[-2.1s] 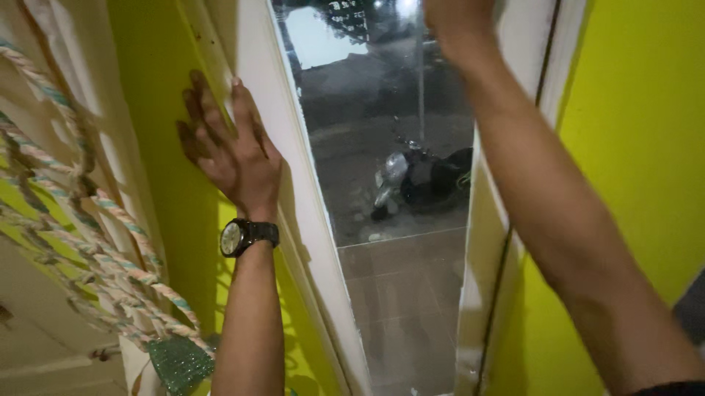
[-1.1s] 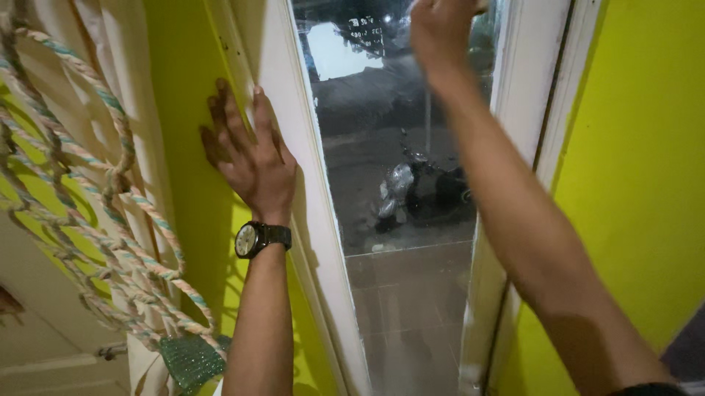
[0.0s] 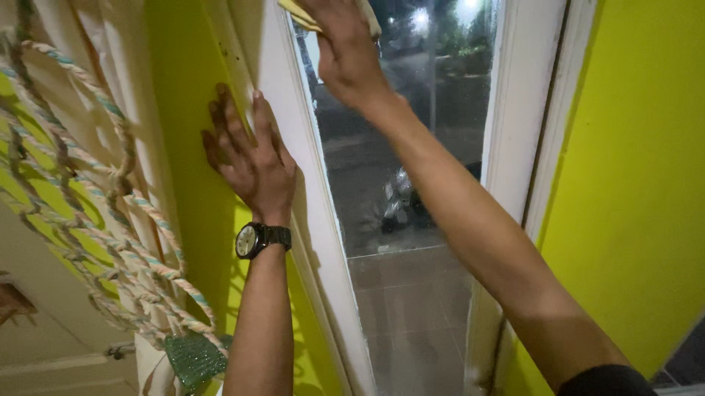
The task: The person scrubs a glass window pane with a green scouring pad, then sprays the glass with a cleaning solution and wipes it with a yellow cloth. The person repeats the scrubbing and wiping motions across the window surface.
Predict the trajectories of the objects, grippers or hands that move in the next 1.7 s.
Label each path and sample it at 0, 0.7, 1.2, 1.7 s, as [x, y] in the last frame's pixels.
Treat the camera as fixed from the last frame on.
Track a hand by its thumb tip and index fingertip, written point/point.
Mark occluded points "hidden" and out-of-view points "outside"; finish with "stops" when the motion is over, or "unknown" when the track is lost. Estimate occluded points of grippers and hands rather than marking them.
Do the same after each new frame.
yellow cloth: [328, 13] [313, 40] [320, 69] [326, 98]
left hand: [267, 125]/[257, 91] [266, 127]/[257, 91] [268, 148]/[262, 112] [282, 172]/[274, 140]
right hand: [332, 30]/[312, 2] [323, 61]/[304, 28] [463, 35]/[460, 17] [338, 123]/[311, 88]

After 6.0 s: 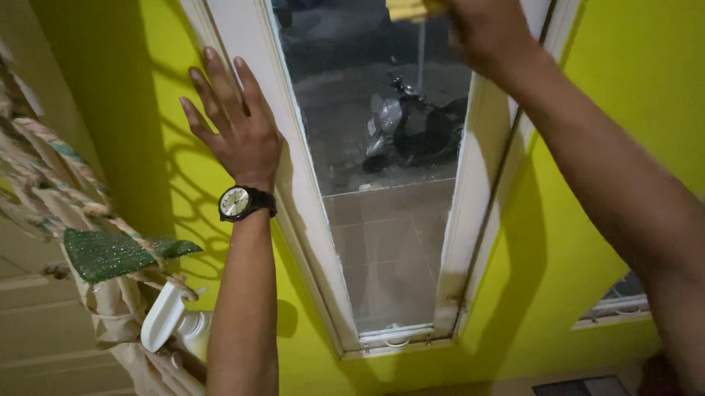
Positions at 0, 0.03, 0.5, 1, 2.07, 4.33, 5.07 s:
yellow cloth: [414, 9] [414, 15] [411, 112] outside hidden hidden hidden
left hand: [234, 104]/[233, 65] [234, 105]/[234, 65] [235, 107]/[234, 64] [241, 112]/[239, 72] [247, 119]/[246, 77] [240, 106]/[243, 59] [244, 106]/[243, 62]
right hand: [453, 5]/[435, 4] [450, 14]/[429, 12] [446, 101]/[403, 105] [484, 14]/outside [466, 6]/outside unknown

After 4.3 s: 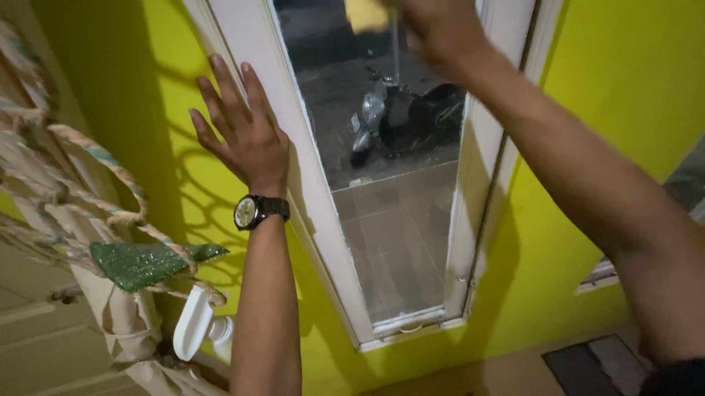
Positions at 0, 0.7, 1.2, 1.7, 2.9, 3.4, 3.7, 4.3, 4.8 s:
yellow cloth: hidden hidden [360, 109] hidden outside [329, 75] [333, 103] [341, 149] [432, 59]
left hand: [242, 112]/[243, 66] [244, 112]/[243, 68] [243, 114]/[240, 70] [246, 112]/[242, 69] [248, 101]/[242, 62] [252, 101]/[243, 62] [251, 105]/[243, 64] [250, 110]/[245, 68] [263, 134]/[265, 92]

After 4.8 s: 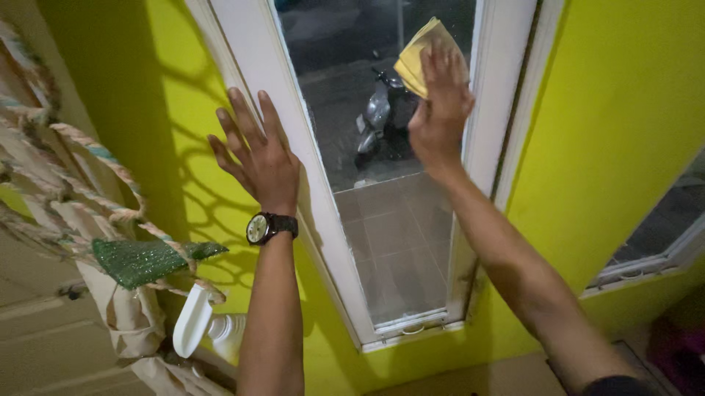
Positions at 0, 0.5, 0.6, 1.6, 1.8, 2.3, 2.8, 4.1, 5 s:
yellow cloth: [427, 59] [341, 116] [392, 91] [424, 101] [433, 107] [334, 161] [435, 114] [335, 175] [359, 166]
left hand: [259, 133]/[260, 92] [271, 148]/[272, 119] [269, 151]/[273, 123] [271, 157]/[276, 124] [273, 159]/[276, 128] [278, 153]/[274, 125] [279, 154]/[278, 126] stops
right hand: [432, 97]/[427, 53] [355, 135]/[342, 107] [400, 121]/[398, 92] [424, 130]/[424, 96] [429, 130]/[433, 99] [353, 180]/[334, 154] [424, 144]/[428, 111] [348, 194]/[323, 174] [368, 194]/[353, 165]

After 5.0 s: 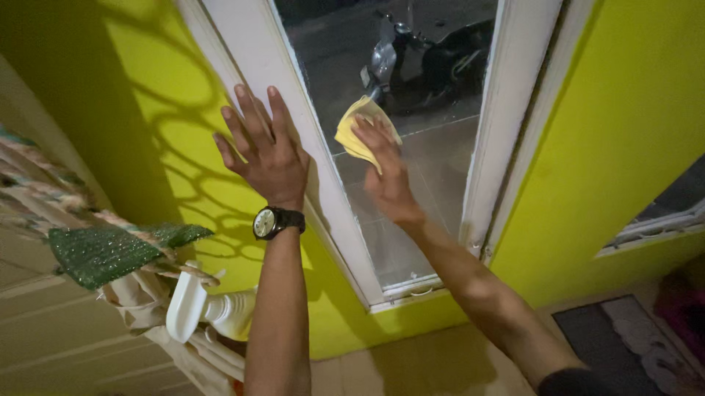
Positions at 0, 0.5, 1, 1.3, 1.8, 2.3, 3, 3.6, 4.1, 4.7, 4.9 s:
yellow cloth: [365, 131] [456, 102] [371, 141] [465, 108] [333, 169] [458, 124] [378, 153] [444, 119] [454, 137] [446, 140] [432, 160]
left hand: [267, 122]/[268, 91] [273, 123]/[271, 94] [272, 130]/[271, 94] [272, 129]/[271, 97] [272, 132]/[271, 100] [269, 140]/[268, 100] [272, 137]/[270, 99] [277, 139]/[273, 101] [270, 144]/[271, 104] [280, 142]/[272, 101] [272, 143]/[274, 105]
right hand: [375, 162]/[357, 130] [441, 127]/[452, 95] [384, 162]/[378, 131] [452, 131]/[460, 100] [344, 187]/[330, 163] [443, 146]/[455, 115] [381, 168]/[378, 152] [440, 141]/[431, 125] [456, 156]/[450, 139] [444, 164]/[437, 137] [427, 186]/[427, 156]

